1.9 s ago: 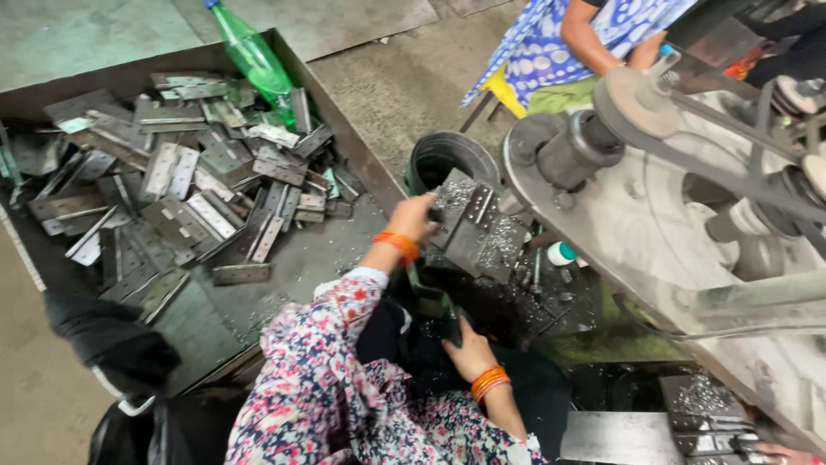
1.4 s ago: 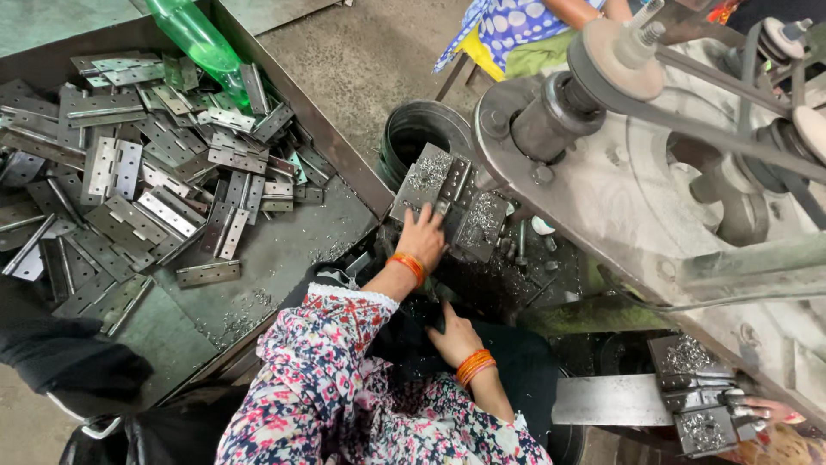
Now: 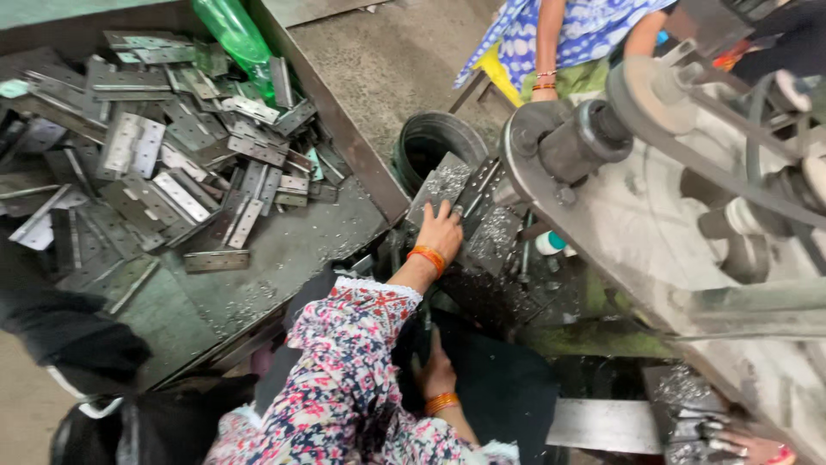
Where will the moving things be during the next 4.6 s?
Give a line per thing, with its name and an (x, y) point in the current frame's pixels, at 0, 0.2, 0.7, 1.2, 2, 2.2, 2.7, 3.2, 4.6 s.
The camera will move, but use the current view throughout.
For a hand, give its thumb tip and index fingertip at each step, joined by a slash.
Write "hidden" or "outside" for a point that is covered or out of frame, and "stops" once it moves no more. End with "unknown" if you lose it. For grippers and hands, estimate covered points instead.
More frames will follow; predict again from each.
steel butt hinge: (475, 196) (475, 191) (466, 195) (475, 196) (449, 233) (452, 234) (485, 235) (458, 221) (460, 217)
bent metal lever with black grip: (425, 323) (431, 309) (423, 316) (425, 319) (432, 301) (432, 299) (434, 298) (437, 296) (429, 312)
left hand: (454, 230)/(452, 225) (456, 228)/(453, 224) (455, 227)/(453, 220) (459, 218)/(458, 210) (438, 259)/(437, 248) (446, 254)/(448, 243) (453, 229)/(460, 208) (449, 243)/(446, 237) (452, 244)/(448, 237)
right hand: (413, 353)/(435, 320) (426, 349)/(445, 312) (415, 356)/(437, 321) (412, 355)/(433, 325) (429, 337)/(446, 306) (430, 333)/(446, 301) (494, 263)/(506, 252) (453, 297)/(464, 273) (419, 353)/(441, 318)

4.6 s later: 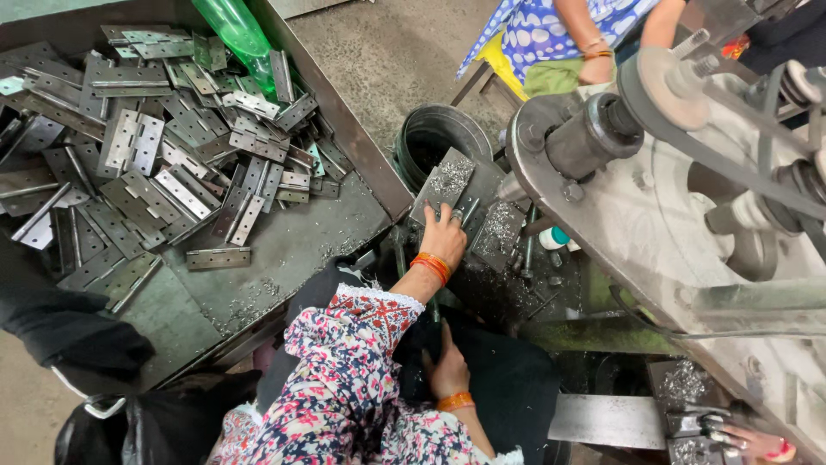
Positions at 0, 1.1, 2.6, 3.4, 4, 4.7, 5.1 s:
steel butt hinge: (466, 216) (462, 213) (475, 208) (472, 198) (480, 181) hidden hidden
bent metal lever with black grip: (434, 311) (443, 298) (430, 322) (428, 315) (428, 314) (427, 290) (427, 292)
steel butt hinge: (218, 258) (218, 258) (218, 258) (218, 258) (218, 258) (213, 254) (240, 272)
left hand: (457, 243)/(453, 236) (460, 239)/(454, 234) (462, 230)/(458, 225) (461, 227)/(458, 224) (465, 216)/(463, 213) (209, 270)/(216, 244) (225, 267)/(223, 247)
right hand: (423, 352)/(446, 318) (437, 341)/(455, 307) (417, 355)/(441, 326) (417, 349)/(437, 320) (412, 350)/(436, 322) (428, 338)/(446, 306) (421, 338)/(442, 307)

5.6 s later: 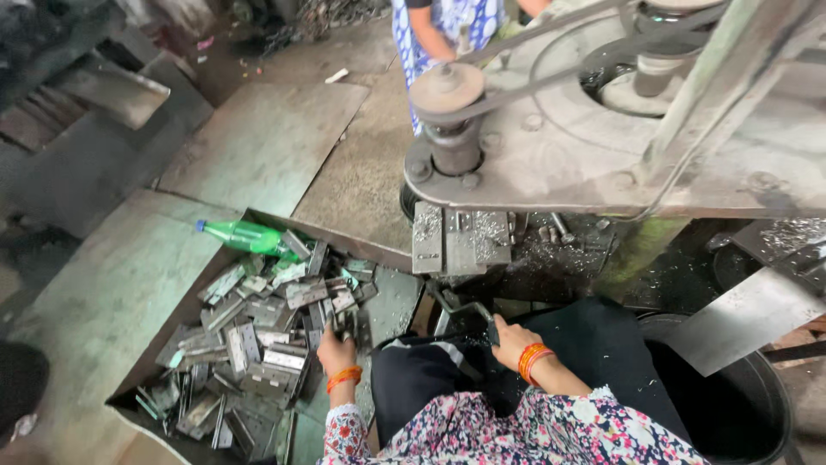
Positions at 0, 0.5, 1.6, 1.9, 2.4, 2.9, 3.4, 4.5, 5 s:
bent metal lever with black grip: (478, 307) (481, 307) (479, 298) (490, 318) (483, 303) (489, 320) (479, 305) (491, 319) (487, 304)
steel butt hinge: (345, 323) (462, 244) (460, 237) (460, 236) (460, 236) (458, 230) (459, 227) stops
left hand: (347, 333)/(330, 315) (458, 263)/(452, 256) (456, 257)/(456, 255) (458, 256)/(458, 253) (454, 253)/(456, 248) (459, 248)/(458, 244) (452, 241)/(453, 238) (457, 241)/(456, 238) (460, 248)/(460, 242)
right hand: (494, 348)/(498, 313) (500, 350)/(503, 312) (496, 335)/(497, 300) (508, 370)/(512, 330) (500, 348)/(504, 311) (505, 367)/(510, 330) (499, 347)/(500, 312) (511, 368)/(513, 330) (508, 348)/(510, 310)

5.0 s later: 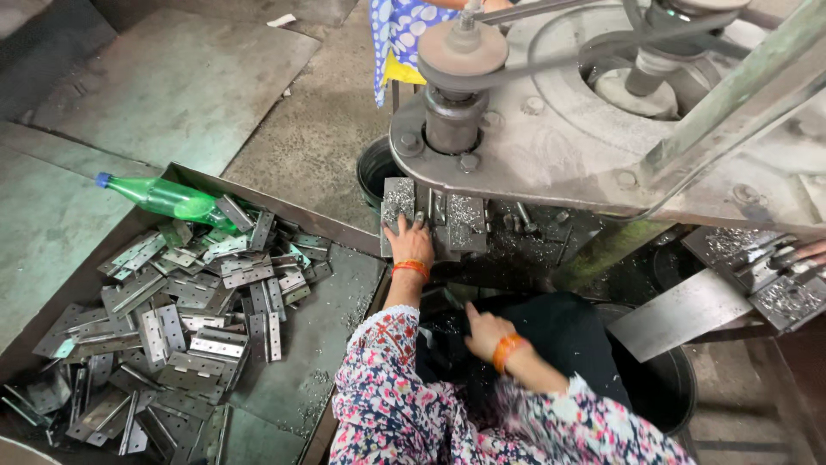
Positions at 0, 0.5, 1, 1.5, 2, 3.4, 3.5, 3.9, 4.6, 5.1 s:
bent metal lever with black grip: (449, 294) (448, 309) (445, 292) (447, 287) (448, 285) (447, 287) (448, 289) (458, 313) (460, 315) (459, 297)
steel butt hinge: (432, 209) (430, 205) (430, 204) (432, 231) (432, 231) (433, 230) (434, 230) (432, 219) (433, 206) (434, 196)
left hand: (424, 236)/(424, 229) (424, 225)/(423, 218) (424, 233)/(420, 227) (427, 265)/(419, 262) (427, 265)/(424, 260) (432, 253)/(430, 249) (433, 251)/(430, 249) (433, 246)/(430, 247) (434, 231)/(430, 229) (432, 224)/(430, 222)
right hand: (468, 339)/(471, 301) (462, 359)/(467, 320) (463, 334)/(467, 299) (463, 324)/(465, 292) (463, 323)/(466, 288) (458, 296)/(458, 269) (462, 314)/(465, 282) (471, 361)/(475, 319) (473, 363)/(476, 319) (475, 334)/(474, 295)

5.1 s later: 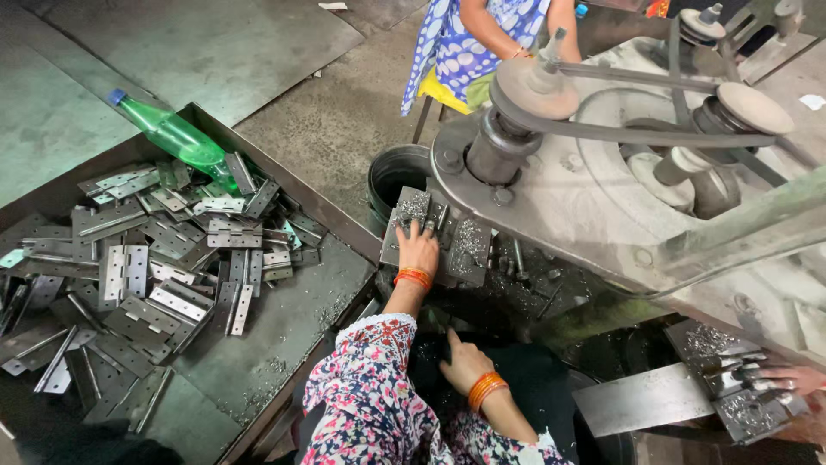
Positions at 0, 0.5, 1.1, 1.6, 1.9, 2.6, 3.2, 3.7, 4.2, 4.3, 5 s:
steel butt hinge: (234, 309) (234, 309) (234, 309) (234, 309) (234, 309) (234, 309) (256, 275) (295, 294) (436, 231) stops
steel butt hinge: (245, 270) (245, 270) (245, 270) (245, 270) (245, 270) (245, 270) (271, 265) (313, 282) (307, 290) stops
left hand: (432, 244)/(430, 242) (433, 249)/(430, 243) (437, 245)/(433, 240) (439, 246)/(435, 242) (439, 234)/(438, 223) (252, 313)/(242, 306) (272, 307)/(264, 292) (296, 299)/(293, 292) (436, 286)/(430, 275) (436, 287)/(429, 281) (437, 270)/(438, 268)
right hand: (443, 365)/(452, 325) (440, 374)/(453, 331) (441, 373)/(453, 334) (444, 378)/(454, 337) (437, 377)/(451, 343) (448, 355)/(458, 319) (451, 358)/(460, 321) (450, 357)/(459, 320) (444, 355)/(452, 318) (444, 357)/(452, 318) (444, 382)/(454, 337)

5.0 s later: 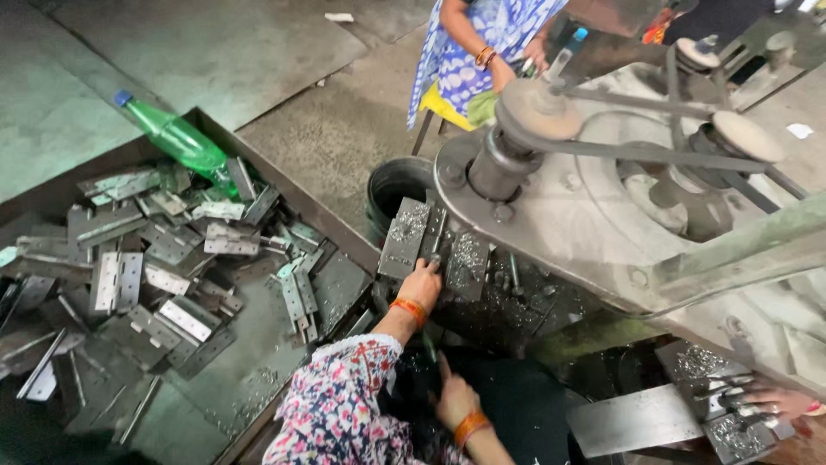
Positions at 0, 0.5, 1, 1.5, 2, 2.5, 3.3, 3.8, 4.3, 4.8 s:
bent metal lever with black grip: (430, 346) (432, 345) (432, 351) (428, 364) (432, 347) (431, 351) (436, 350) (430, 330) (430, 330) (430, 354)
steel butt hinge: (438, 240) (445, 246) (451, 236) (444, 245) (446, 238) (443, 236) (433, 274) (456, 275) (429, 257) (429, 251)
left hand: (432, 283)/(432, 282) (430, 286)/(426, 283) (432, 271)/(431, 266) (430, 270)/(430, 263) (433, 269)/(433, 261) (433, 270)/(431, 263) (432, 306)/(429, 296) (438, 267)/(443, 258) (428, 289)/(426, 282) (428, 280)/(426, 276)
right hand: (432, 397)/(445, 352) (432, 397)/(446, 354) (427, 396)/(444, 359) (428, 423)/(442, 375) (436, 399)/(448, 357) (433, 402)/(447, 361) (437, 387)/(450, 349) (471, 286)/(481, 275) (443, 317)/(447, 289) (428, 406)/(445, 369)

